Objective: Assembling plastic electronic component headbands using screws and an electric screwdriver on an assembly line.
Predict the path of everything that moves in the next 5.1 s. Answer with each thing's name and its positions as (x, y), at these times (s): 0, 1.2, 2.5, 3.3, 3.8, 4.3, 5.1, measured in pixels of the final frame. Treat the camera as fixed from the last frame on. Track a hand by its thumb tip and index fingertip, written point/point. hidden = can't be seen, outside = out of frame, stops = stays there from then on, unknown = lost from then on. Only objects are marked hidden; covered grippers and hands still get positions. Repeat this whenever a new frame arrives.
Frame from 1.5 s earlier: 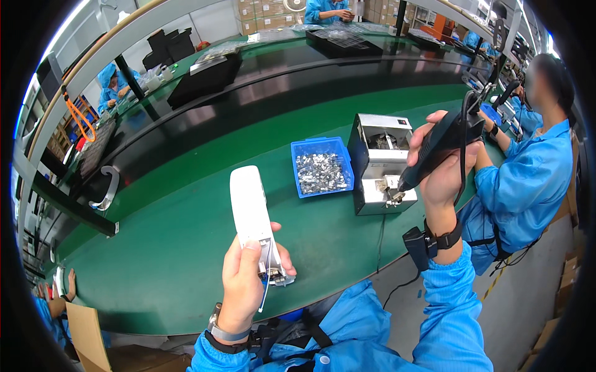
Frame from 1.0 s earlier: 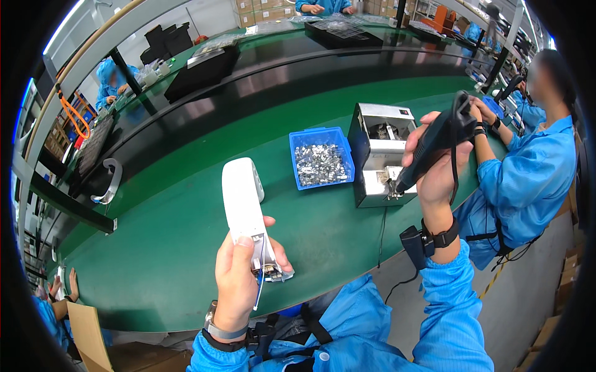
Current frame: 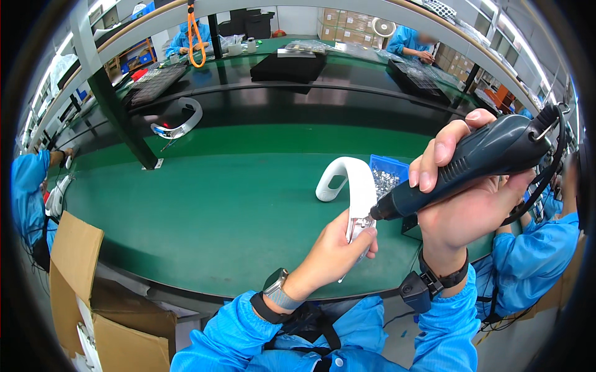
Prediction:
dark electric screwdriver: (466, 163) (466, 177) (479, 165) (446, 120) stops
white curved plastic headband: (359, 181) (354, 176) (372, 166) (401, 143) stops
left hand: (375, 230)/(375, 222) (376, 230)/(377, 224) (379, 216)/(374, 199) (346, 164)/(346, 151) (351, 276)/(348, 253) (348, 265)/(353, 252) (353, 259)/(343, 239)
right hand: (539, 169)/(470, 107) (535, 174)/(473, 114) (537, 158)/(473, 102) (402, 187)/(396, 183) (341, 167)/(335, 159) (299, 178)/(291, 164) (301, 165)/(299, 157)

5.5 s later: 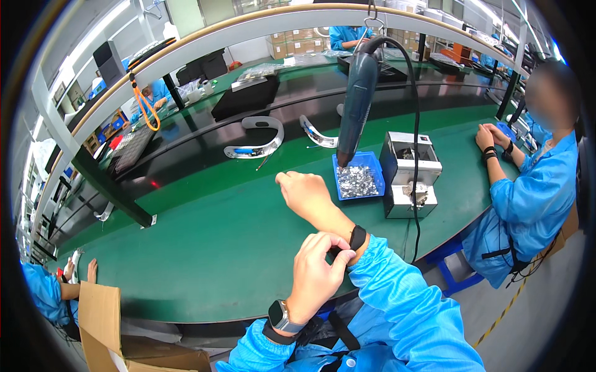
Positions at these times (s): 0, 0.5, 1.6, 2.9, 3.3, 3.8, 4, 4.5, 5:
left hand: (350, 251)/(344, 247) (346, 257)/(337, 247) (211, 179)/(219, 170) (322, 211)/(321, 209) (246, 178)/(252, 172) (263, 190)/(270, 185) (271, 191)/(277, 186) (280, 197)/(285, 194) (278, 197)/(285, 197)
right hand: (285, 185)/(284, 183) (278, 172)/(272, 170) (260, 299)/(267, 280) (252, 287)/(237, 276) (285, 278)/(281, 250) (274, 300)/(276, 256) (284, 282)/(277, 251) (301, 182)/(296, 185) (294, 198)/(291, 201)

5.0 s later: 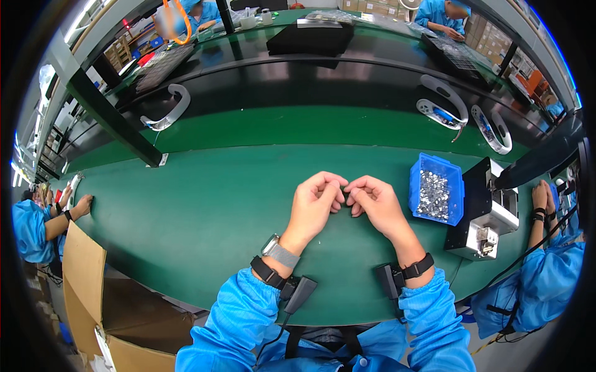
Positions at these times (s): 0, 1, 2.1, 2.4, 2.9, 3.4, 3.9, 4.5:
left hand: (335, 181)/(343, 183) (322, 174)/(335, 186) (393, 278)/(402, 274) (392, 276)/(397, 277) (392, 272)/(397, 266) (394, 282)/(392, 285) (334, 179)/(342, 197) (339, 191)/(344, 197)
right hand: (353, 189)/(347, 190) (344, 196)/(343, 207) (391, 123)/(382, 123) (357, 157)/(355, 149) (368, 149)/(361, 143) (377, 150)/(370, 145) (376, 194)/(362, 191) (361, 197)/(352, 198)

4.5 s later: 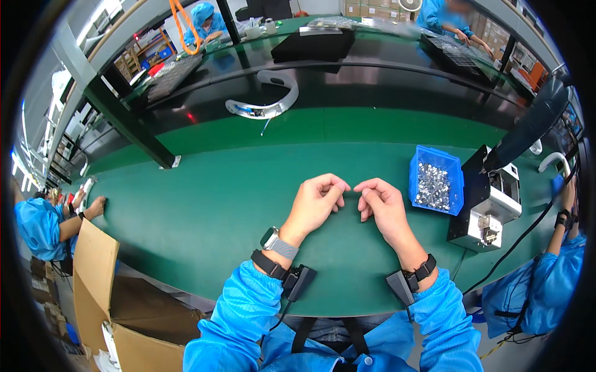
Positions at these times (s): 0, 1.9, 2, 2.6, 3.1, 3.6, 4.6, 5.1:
white curved plastic headband: (277, 108) (384, 220) (385, 219) (387, 204) (406, 194) (415, 197) (429, 203) (412, 204)
left hand: (342, 185)/(348, 190) (363, 214)/(385, 232) (366, 213)/(387, 231) (389, 215)/(405, 218) (400, 247)/(410, 208) (386, 242)/(397, 217) (376, 222)/(391, 233) (364, 223)/(380, 233)
right hand: (364, 190)/(356, 191) (428, 181)/(430, 180) (429, 180)/(431, 179) (433, 177)/(435, 178) (421, 234)/(430, 229) (408, 250)/(416, 234) (522, 209)/(557, 183) (532, 153)/(519, 126)

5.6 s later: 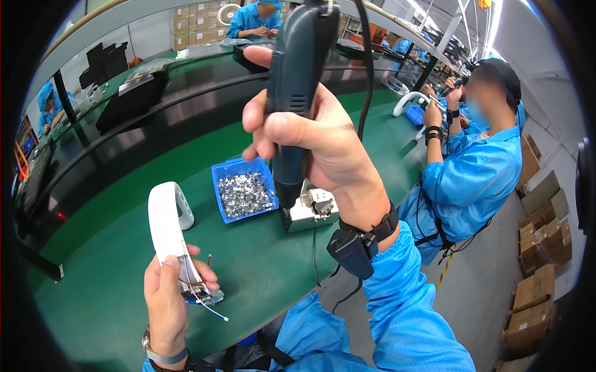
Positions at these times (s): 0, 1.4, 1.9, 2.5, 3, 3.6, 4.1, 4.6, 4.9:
dark electric screwdriver: (295, 98) (296, 93) (317, 98) (329, 115) (362, 138) (365, 162) (364, 173) stops
white curved plastic headband: (166, 225) (168, 211) (171, 211) (170, 213) (181, 212) stops
left hand: (166, 250)/(191, 250) (165, 238)/(190, 236) (167, 238)/(190, 234) (170, 240)/(193, 232) (185, 239)/(206, 229) (186, 243)/(209, 232) (182, 242)/(204, 232) unknown
right hand: (269, 123)/(252, 63) (234, 87)/(242, 71) (358, 47)/(268, 62) (377, 89)/(294, 86) (423, 134)/(331, 107) (425, 168)/(356, 132) (414, 186)/(351, 149) unknown

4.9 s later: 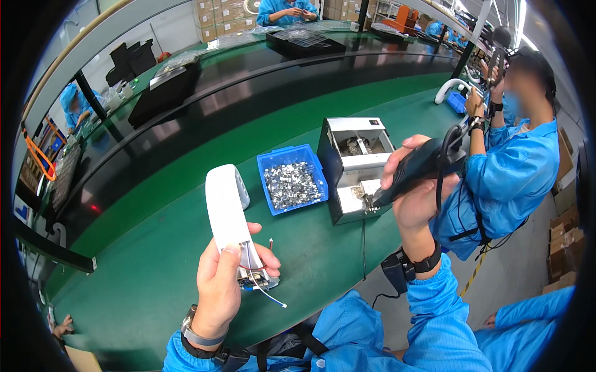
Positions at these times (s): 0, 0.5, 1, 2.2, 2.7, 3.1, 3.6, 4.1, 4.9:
dark electric screwdriver: (417, 168) (404, 125) (142, 124) (152, 138) (430, 158) (414, 164) (415, 157) (287, 180) (247, 208)
white curved plastic headband: (226, 210) (230, 205) (227, 201) (232, 229) (234, 210) (233, 214) (237, 211) (243, 197) (247, 192)
left hand: (230, 239)/(254, 227) (241, 237)/(264, 221) (241, 235)/(263, 233) (240, 235)/(265, 232) (266, 254)/(264, 222) (262, 255)/(258, 225) (269, 253)/(272, 228) (278, 251)/(279, 232) (283, 249)/(284, 230)
right hand: (467, 183)/(403, 141) (510, 92)/(370, 56) unknown

